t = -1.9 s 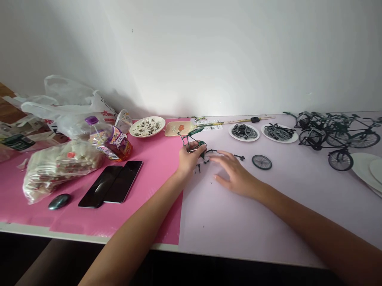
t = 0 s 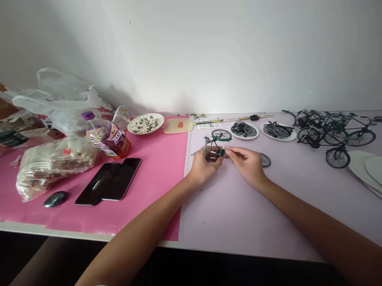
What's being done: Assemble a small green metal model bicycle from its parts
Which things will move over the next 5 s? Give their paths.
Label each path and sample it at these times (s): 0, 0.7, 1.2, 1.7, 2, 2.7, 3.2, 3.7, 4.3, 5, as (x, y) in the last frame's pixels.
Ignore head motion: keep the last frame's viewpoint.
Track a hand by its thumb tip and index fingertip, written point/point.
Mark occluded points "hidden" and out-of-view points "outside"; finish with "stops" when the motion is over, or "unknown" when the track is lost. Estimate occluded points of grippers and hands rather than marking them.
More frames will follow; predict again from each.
green model bicycle frame: (214, 149) (213, 149) (216, 150) (216, 150) (215, 149) (199, 139) (199, 140) (202, 143) (208, 146) (213, 151)
tiny metal fastener: (218, 164) (218, 164) (218, 164) (218, 164) (218, 164) (218, 164) (218, 164) (217, 165) (222, 153) (223, 153)
left hand: (224, 158)/(223, 151) (223, 155)/(220, 153) (225, 162)/(222, 155) (224, 163)/(222, 157) (223, 162)/(221, 155) (210, 147)/(205, 140) (210, 148)/(205, 142) (214, 151)/(208, 144) (218, 156)/(213, 149) (226, 159)/(222, 155)
right hand: (227, 152)/(225, 150) (224, 153)/(225, 160) (223, 154)/(231, 166) (223, 155)/(236, 165) (225, 154)/(234, 165) (229, 153)/(225, 153) (221, 161)/(217, 165) (222, 162)/(219, 168) (226, 154)/(223, 158) (227, 154)/(224, 155)

